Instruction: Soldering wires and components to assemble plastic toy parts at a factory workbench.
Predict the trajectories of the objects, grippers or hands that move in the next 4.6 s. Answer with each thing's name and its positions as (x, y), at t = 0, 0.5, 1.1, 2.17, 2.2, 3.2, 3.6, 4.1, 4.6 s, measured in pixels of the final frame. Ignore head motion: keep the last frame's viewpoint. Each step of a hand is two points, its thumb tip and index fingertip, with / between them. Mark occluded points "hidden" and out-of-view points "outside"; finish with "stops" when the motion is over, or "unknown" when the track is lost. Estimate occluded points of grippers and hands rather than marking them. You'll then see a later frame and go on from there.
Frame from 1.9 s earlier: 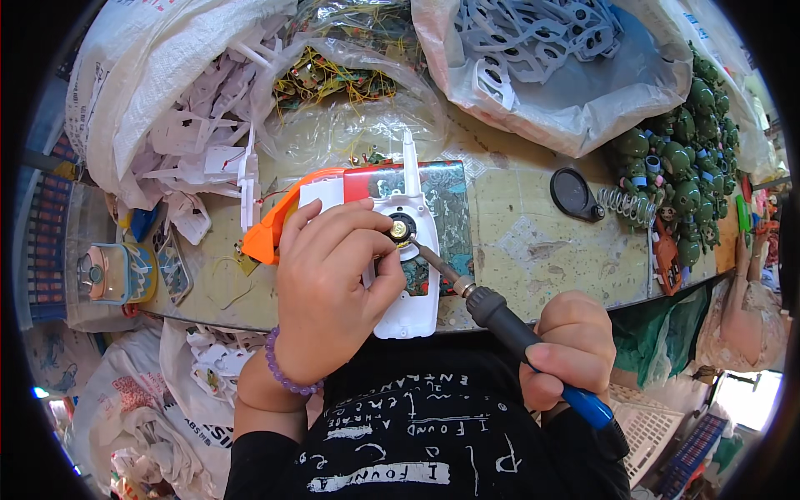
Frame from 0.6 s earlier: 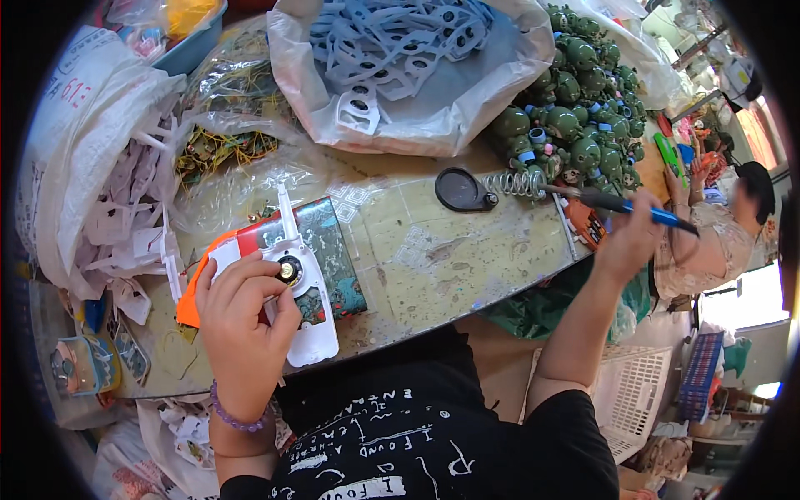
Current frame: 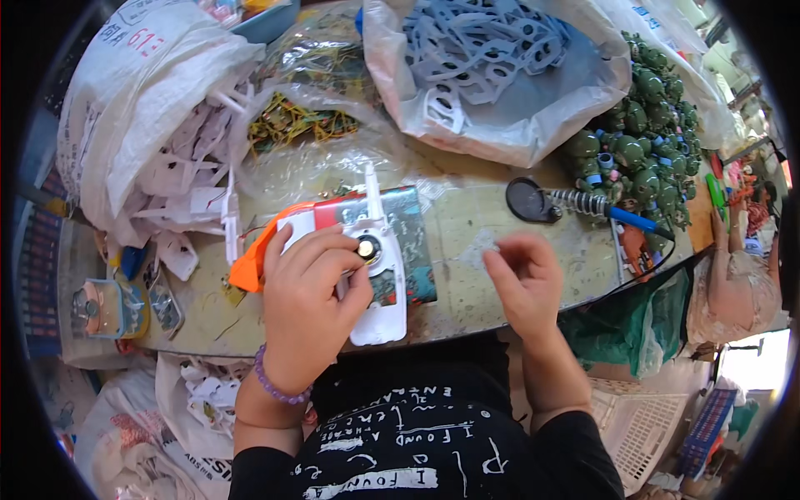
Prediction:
white toy front shell with speaker: (378, 266) (374, 264) (315, 265) (169, 393) (171, 397) hidden hidden hidden hidden
white toy back shell with wires: (299, 227) (295, 259) (281, 257) hidden hidden hidden hidden hidden hidden
white toy back shell with wires: hidden hidden hidden hidden hidden hidden (248, 226) (311, 259) (312, 263)
left hand: (353, 272)/(349, 268) (291, 287)/(291, 272) (292, 295)/(280, 280) (203, 386)/(219, 379) (193, 391)/(207, 385) (173, 180)/(179, 160) (213, 262)/(212, 248) (302, 328)/(282, 297) (295, 291)/(288, 280)
right hand: (497, 247)/(506, 239) (323, 183)/(328, 152) (314, 362)/(317, 371) (407, 379)/(397, 359) (406, 378)/(396, 360) (419, 364)/(415, 354) (435, 332)/(433, 324) (438, 118)/(419, 109) (427, 120)/(424, 93)

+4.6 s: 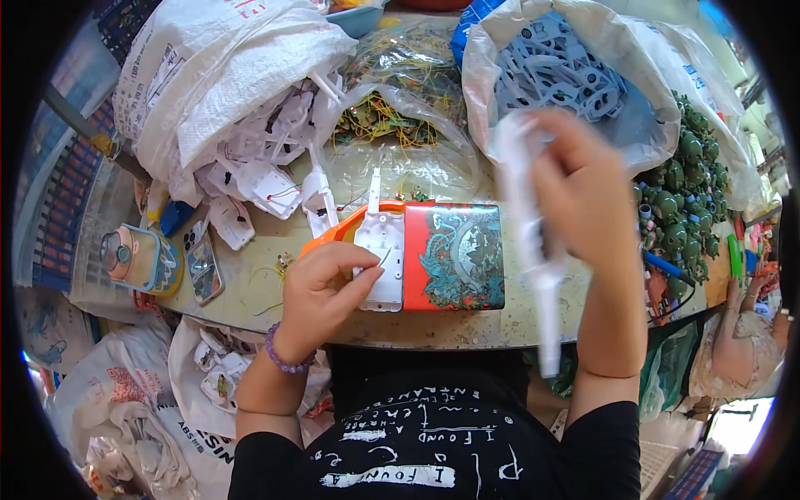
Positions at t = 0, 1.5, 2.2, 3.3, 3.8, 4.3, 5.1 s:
white toy back shell with wires: (381, 256) (382, 242) (388, 217) (383, 255) stops
white toy front shell with speaker: (530, 225) (436, 258) (454, 260) (490, 237) (521, 256) stops
left hand: (377, 277)/(375, 265) (395, 273)/(398, 260) (429, 267)/(429, 261) (383, 270)/(383, 255) (361, 138)/(366, 131) (353, 131)/(356, 122) (360, 110)/(340, 116)
right hand: (541, 154)/(539, 130) (453, 315)/(452, 274) (455, 313)/(463, 285) (498, 300)/(504, 276) (514, 298)/(525, 277) (512, 299)/(522, 279) unknown

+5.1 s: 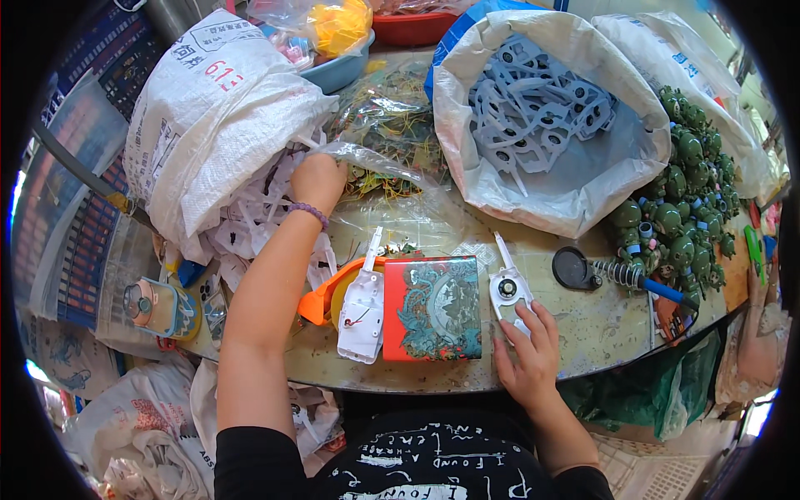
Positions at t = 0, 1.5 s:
left hand: (345, 165)/(329, 172) (366, 288)/(374, 267)

